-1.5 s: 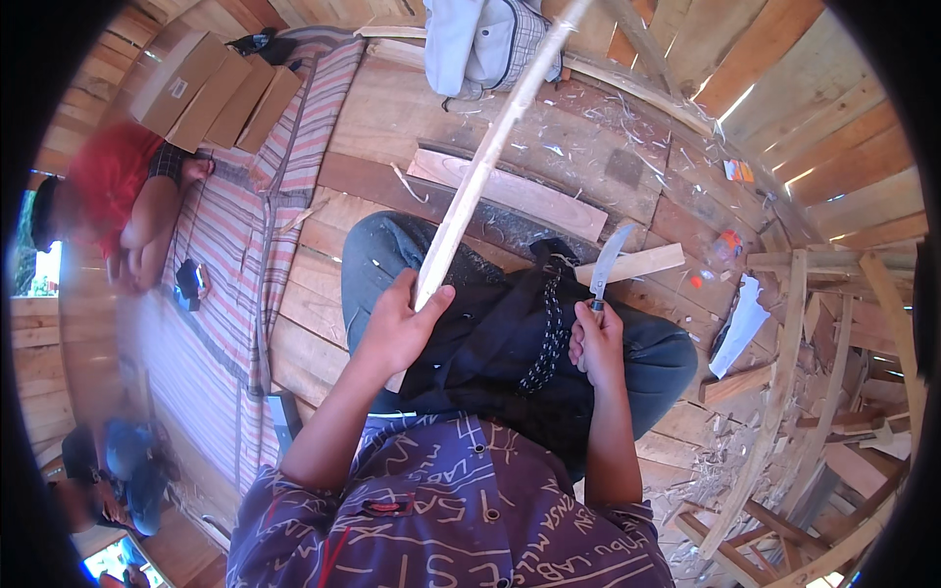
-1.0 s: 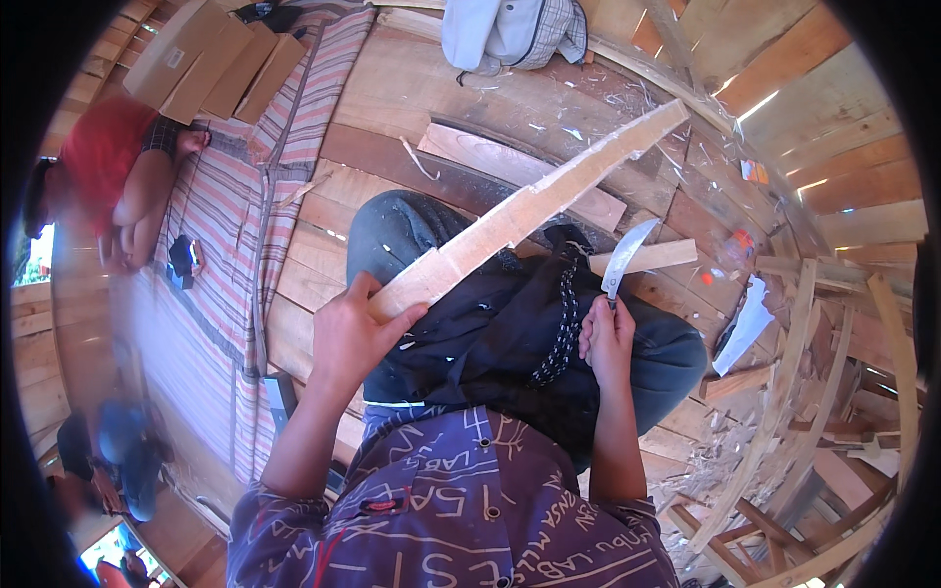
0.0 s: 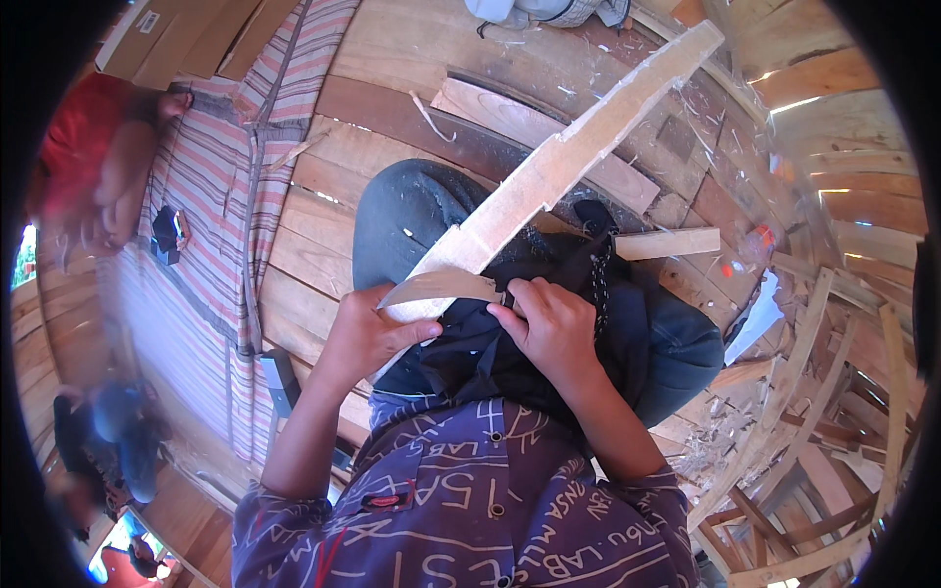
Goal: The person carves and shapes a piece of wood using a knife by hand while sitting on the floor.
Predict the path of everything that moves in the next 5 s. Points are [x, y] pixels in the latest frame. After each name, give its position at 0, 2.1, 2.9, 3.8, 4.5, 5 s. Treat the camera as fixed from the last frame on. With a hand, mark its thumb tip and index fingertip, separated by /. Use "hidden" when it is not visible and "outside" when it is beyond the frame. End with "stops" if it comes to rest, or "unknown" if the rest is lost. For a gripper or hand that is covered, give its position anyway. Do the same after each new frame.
long pale notched wooden slat: [547, 173] [530, 161] [532, 160] [542, 160] [540, 139] [486, 133]
curved-blade knife: [463, 287] [487, 252] [474, 236] [539, 194] [557, 253] [577, 227]
left hand: [438, 330]/[420, 305] [439, 329]/[421, 301] [450, 333]/[417, 307] [449, 327]/[419, 300] [432, 322]/[397, 308] [374, 301]/[345, 298]
right hand: [489, 309]/[518, 298] [506, 267]/[550, 259] [513, 248]/[557, 254] [544, 227]/[586, 235] [553, 265]/[578, 266] [569, 252]/[584, 254]

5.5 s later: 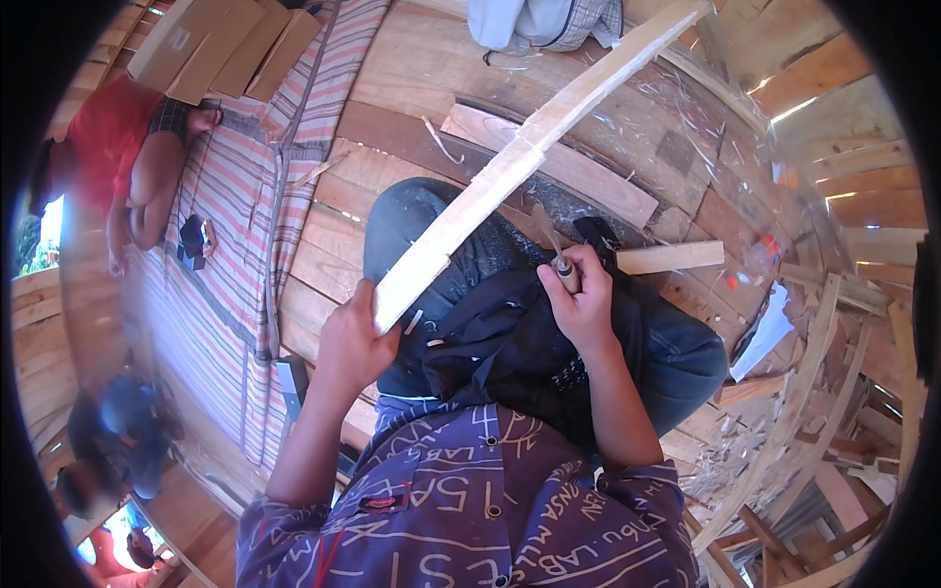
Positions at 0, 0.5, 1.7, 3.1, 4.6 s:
long pale notched wooden slat: [522, 154] [550, 152] [542, 170] [546, 167] [529, 146]
curved-blade knife: [554, 245] [525, 177] [462, 263] [469, 248] [494, 203]
left hand: [391, 323]/[377, 298] [403, 321]/[383, 293] [421, 331]/[391, 296] [414, 325]/[387, 290] [411, 322]/[385, 292]
right hand: [540, 267]/[559, 262] [537, 222]/[546, 239] [495, 297]/[515, 282] [502, 275]/[532, 270] [523, 229]/[563, 230]

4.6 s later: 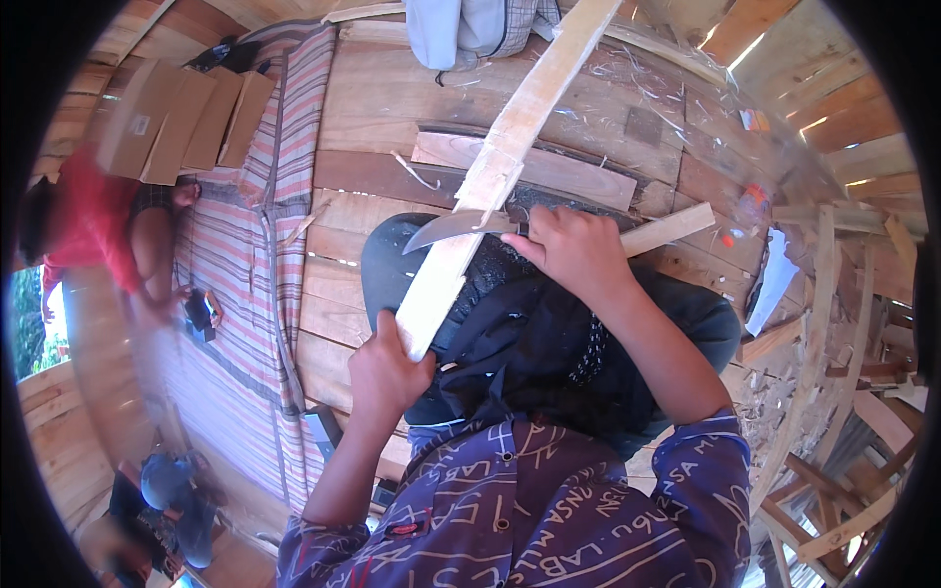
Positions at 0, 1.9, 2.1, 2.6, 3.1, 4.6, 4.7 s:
long pale notched wooden slat: [500, 159] [515, 145] [515, 146] [511, 148] [494, 169] [485, 145] [486, 142]
curved-blade knife: [478, 222] [521, 178] [643, 57] [538, 126] hidden [569, 98] [568, 95]
right hand: [510, 242]/[549, 234] [554, 178]/[591, 172] [647, 88]/[668, 111] [556, 150]/[593, 156] [667, 89]/[688, 108] [585, 106]/[629, 111] [587, 109]/[630, 117]

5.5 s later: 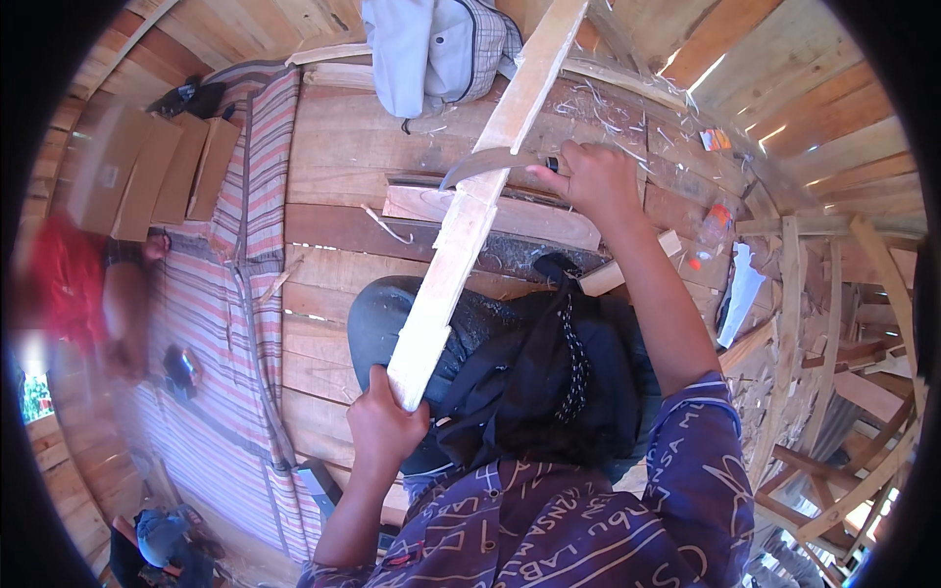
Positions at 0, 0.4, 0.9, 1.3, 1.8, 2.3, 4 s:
curved-blade knife: [507, 159] [517, 151] [491, 202] [560, 134] [514, 161] [531, 120] [532, 157]
right hand: [527, 172]/[572, 169] [528, 180]/[548, 211] [512, 220]/[554, 220] [566, 156]/[605, 169] [534, 181]/[574, 183] [565, 129]/[588, 152] [555, 175]/[587, 193]

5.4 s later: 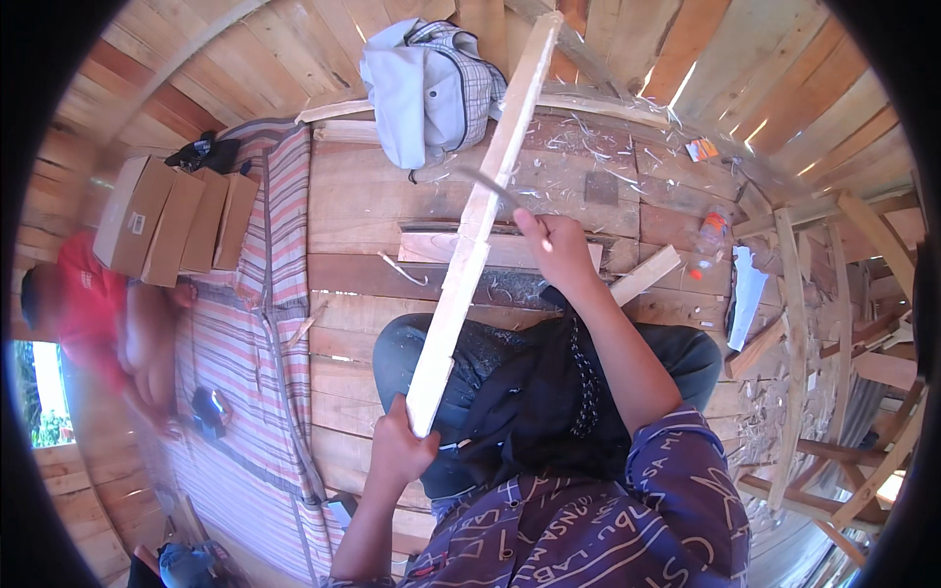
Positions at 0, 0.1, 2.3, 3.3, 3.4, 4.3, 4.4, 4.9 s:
long pale notched wooden slat: [475, 229] [475, 230] [493, 229] [469, 204] [470, 201] [495, 266] stops
curved-blade knife: [500, 194] [488, 214] [593, 113] [644, 187] [649, 189] [534, 196] [533, 199] [536, 204]
left hand: [429, 429]/[412, 416] [430, 428]/[413, 414] [426, 430]/[409, 415] [402, 452]/[399, 433] [404, 461]/[401, 440] [427, 498]/[427, 488] stops
right hand: [518, 209]/[540, 243] [510, 232]/[545, 251] [590, 141]/[614, 165] [648, 199]/[636, 233] [645, 208]/[633, 241] [553, 208]/[584, 216] [546, 220]/[578, 226] [556, 219]/[587, 225]

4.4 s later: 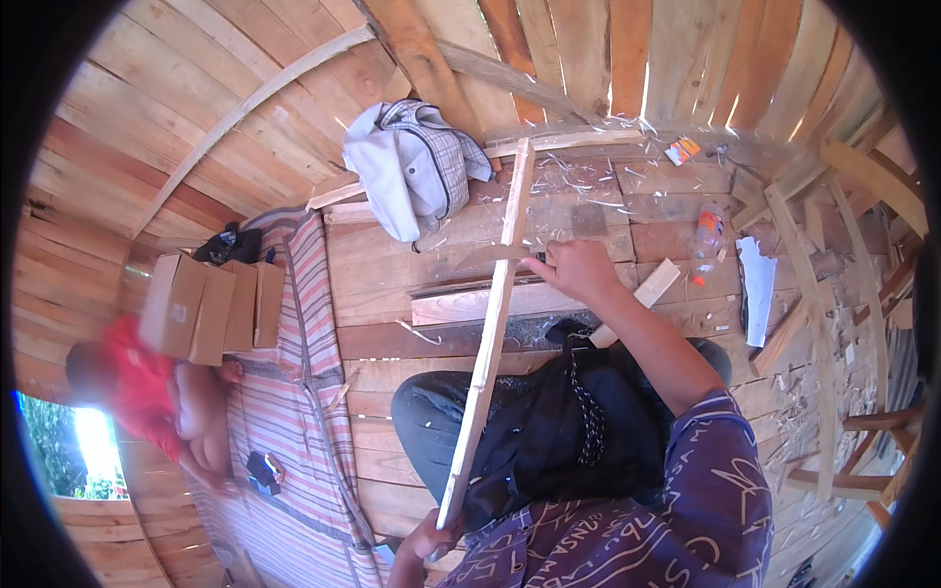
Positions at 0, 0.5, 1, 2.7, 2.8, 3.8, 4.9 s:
long pale notched wooden slat: [496, 316] [495, 313] [504, 312] [451, 308] [448, 311] [484, 302] [497, 304]
curved-blade knife: [510, 253] [513, 257] [556, 219] [613, 256] [614, 254] [610, 227] [472, 313]
left hand: [456, 535]/[459, 526] [457, 533]/[460, 521] [457, 531]/[459, 522] [451, 515]/[451, 506] [452, 519]/[456, 512] [462, 520]/[466, 519] [464, 511]/[460, 510]
right hand: [524, 270]/[559, 267] [531, 267]/[567, 264] [571, 230]/[600, 241] [616, 262]/[630, 281] [616, 263]/[631, 282] [614, 251]/[619, 280] [509, 336]/[541, 333]

